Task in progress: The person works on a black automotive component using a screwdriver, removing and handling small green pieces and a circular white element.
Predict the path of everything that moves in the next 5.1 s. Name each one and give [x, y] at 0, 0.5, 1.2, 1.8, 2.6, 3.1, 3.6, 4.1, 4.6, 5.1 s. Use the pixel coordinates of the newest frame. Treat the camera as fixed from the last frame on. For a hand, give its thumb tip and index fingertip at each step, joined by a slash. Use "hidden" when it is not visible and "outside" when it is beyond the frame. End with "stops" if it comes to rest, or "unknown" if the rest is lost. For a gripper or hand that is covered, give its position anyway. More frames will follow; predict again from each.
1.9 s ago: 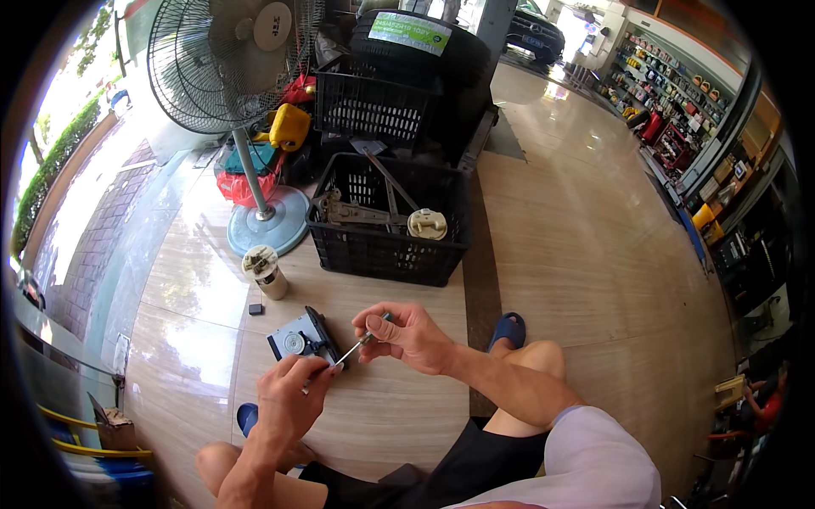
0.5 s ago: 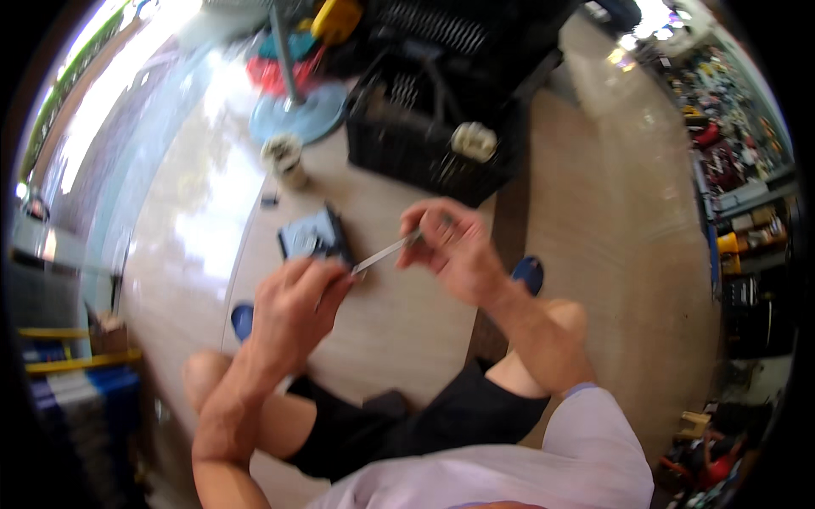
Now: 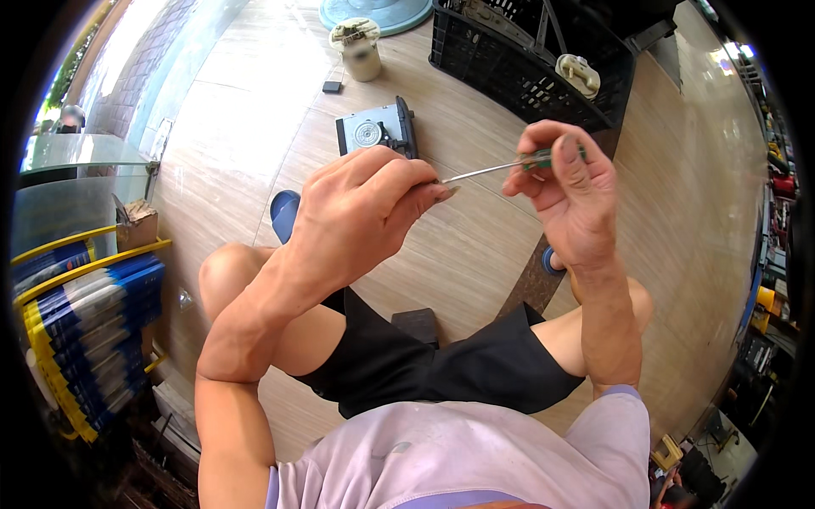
small green-handled screwdriver: [518, 163] [515, 159] [489, 167] [449, 192] [460, 197] [453, 183] [457, 192] [459, 206] [490, 195] [489, 205]
left hand: [440, 192]/[424, 180] [436, 193]/[421, 184] [402, 257]/[387, 249] [366, 234]/[370, 234] [395, 219]/[373, 220] [383, 225]/[370, 226] [394, 172]/[368, 169] [410, 209]/[405, 193] [448, 164]/[444, 185] [452, 186]/[434, 209]
right hand: [572, 144]/[530, 130] [568, 138]/[527, 129] [501, 131]/[486, 138] [431, 181]/[435, 179] [439, 179]/[444, 175] [432, 166]/[438, 161] [428, 165]/[440, 165] [425, 218]/[428, 192] [454, 203]/[454, 172] [450, 208]/[447, 190]

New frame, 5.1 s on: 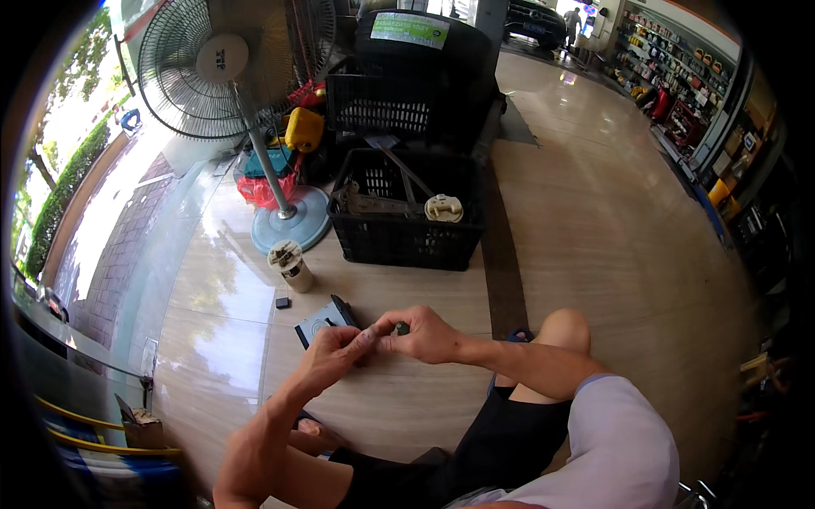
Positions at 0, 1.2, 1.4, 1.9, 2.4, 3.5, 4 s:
left hand: [371, 329]/[372, 352] outside outside outside/[412, 499] [395, 433]/[417, 391] [393, 392]/[389, 351] [406, 401]/[393, 354]

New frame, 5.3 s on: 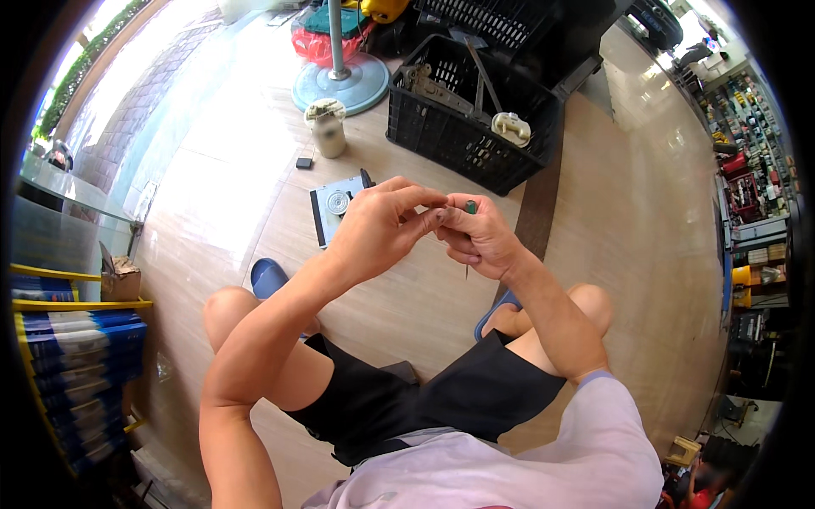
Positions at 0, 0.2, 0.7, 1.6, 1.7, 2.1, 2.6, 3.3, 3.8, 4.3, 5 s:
small green-handled screwdriver: [469, 234] [475, 233] [480, 233] [462, 231] [462, 230] [462, 222] [441, 226] [459, 182] [483, 177] [441, 203] [439, 207]
left hand: [439, 215]/[444, 199] [446, 209]/[447, 193] [438, 216]/[439, 203] [421, 190]/[425, 208] [420, 189]/[424, 210] [420, 194]/[415, 214] [434, 193]/[423, 193] [412, 162]/[418, 173] [410, 161]/[417, 168] [423, 161]/[429, 172] [433, 170]/[433, 179]
right hand: [440, 210]/[436, 220] [455, 199]/[447, 213] [460, 202]/[449, 216] [436, 199]/[420, 223] [436, 199]/[420, 223] [432, 208]/[425, 229] [439, 238]/[415, 208] [452, 190]/[443, 174] [475, 184]/[456, 194] [433, 213]/[435, 227] [427, 215]/[425, 221]

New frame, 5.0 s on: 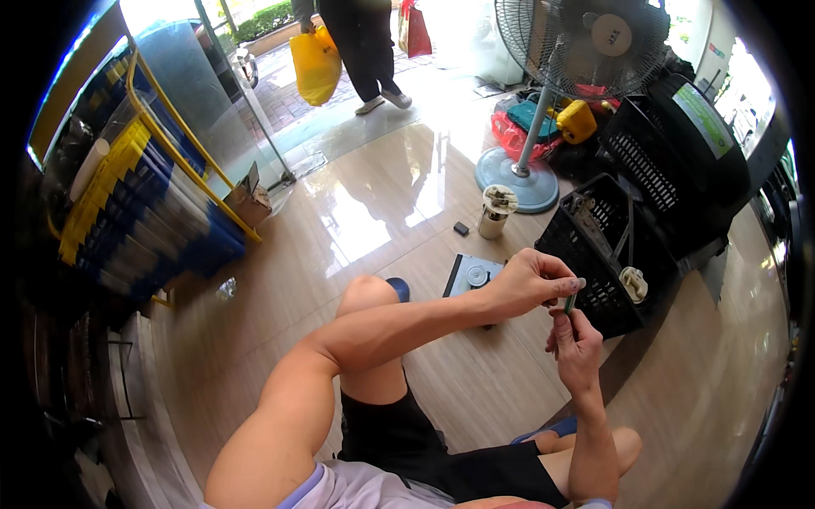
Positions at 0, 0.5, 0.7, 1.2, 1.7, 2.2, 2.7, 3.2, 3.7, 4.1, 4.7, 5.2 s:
small green-handled screwdriver: [568, 312] [577, 308] [588, 310] [599, 298] [609, 303] [604, 278] [587, 278] [597, 280] [592, 283] [586, 287] [598, 283] [595, 292]
left hand: [581, 282]/[575, 290] [597, 278]/[592, 287] [611, 281]/[605, 289] [616, 270]/[613, 276] [627, 272]/[624, 282] [613, 249]/[613, 252] [565, 206]/[560, 219] [572, 210]/[568, 223] [566, 204]/[561, 221] [554, 208]/[552, 220] [538, 240]/[527, 261] [550, 259]/[537, 278]
right hand: [557, 314]/[549, 319] [571, 311]/[561, 312] [582, 312]/[571, 313] [592, 301]/[582, 303] [601, 305]/[595, 306] [599, 281]/[592, 283] [584, 267]/[576, 269] [602, 268]/[593, 271] [599, 271]/[603, 258] [593, 273]/[597, 261] [591, 291]/[598, 276] [586, 299]/[597, 284]

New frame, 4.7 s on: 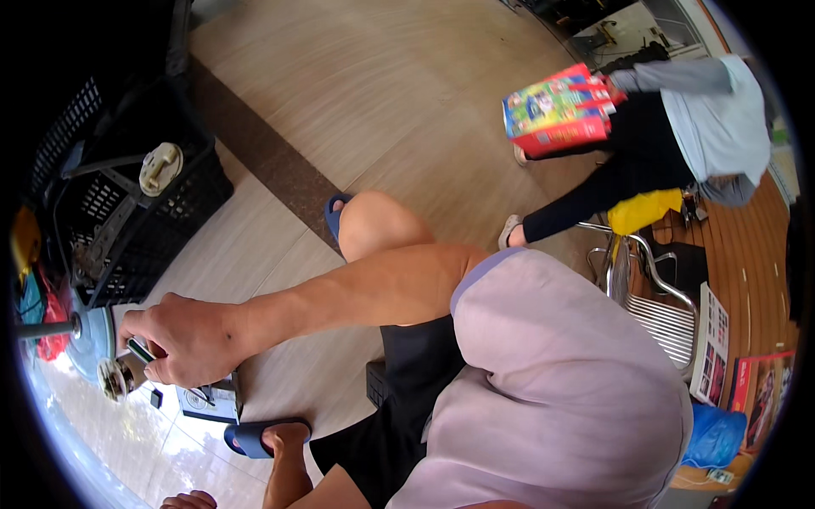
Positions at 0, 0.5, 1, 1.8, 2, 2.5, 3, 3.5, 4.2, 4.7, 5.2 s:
small green-handled screwdriver: [145, 354] [159, 356] [161, 377] [146, 410] [153, 405] [136, 349] [141, 356] [143, 359] [139, 365] [145, 367] [169, 388]
left hand: [169, 508]/[195, 508] outside [175, 488]/[193, 485] [159, 439]/[179, 431] [150, 429]/[169, 421] [130, 391]/[149, 391] [129, 408]/[139, 395] [133, 416]/[143, 404] [130, 420]/[140, 407] [119, 426]/[137, 427] [147, 423]/[173, 431]
right hand: [162, 378]/[136, 344] [174, 381]/[147, 346] [177, 403]/[145, 371] [142, 420]/[123, 391] [159, 411]/[147, 388] [134, 344]/[130, 327] [137, 339]/[134, 319] [137, 344]/[135, 321] [134, 354]/[131, 329] [139, 383]/[133, 365] [169, 394]/[168, 389]

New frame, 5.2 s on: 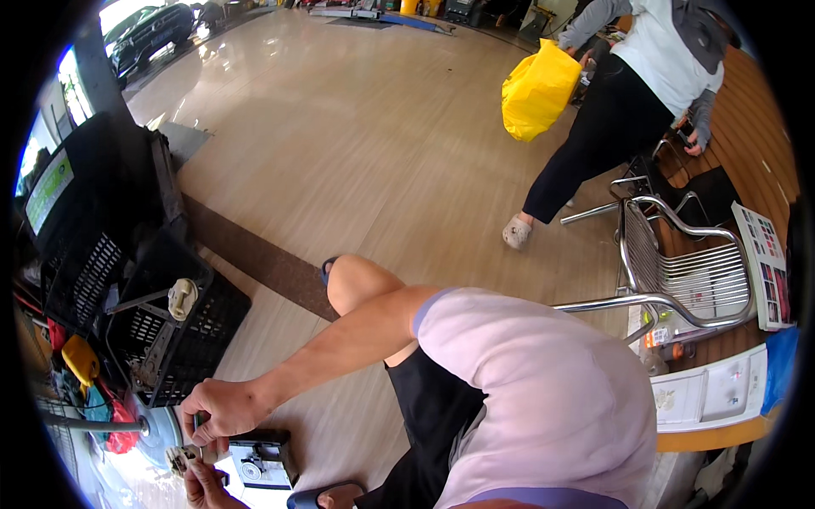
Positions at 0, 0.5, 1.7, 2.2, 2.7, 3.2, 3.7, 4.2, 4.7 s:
small green-handled screwdriver: [199, 435] [182, 430] hidden [203, 445] [203, 458] [208, 464] [220, 460] [208, 457] [192, 444]
left hand: [188, 462]/[208, 470] [178, 463]/[187, 459] [175, 435]/[183, 426] [176, 449]/[184, 437] [175, 477]/[180, 460] [175, 477]/[181, 462] [186, 473]/[200, 471] [179, 459]/[192, 451] [167, 448]/[188, 445]
right hand: [198, 438]/[198, 437] [184, 440]/[185, 436] [203, 447]/[213, 451] [199, 456]/[212, 460] [203, 465]/[216, 465] [209, 471]/[224, 473] [220, 469]/[230, 470] [222, 458]/[232, 457] [208, 439]/[217, 442]

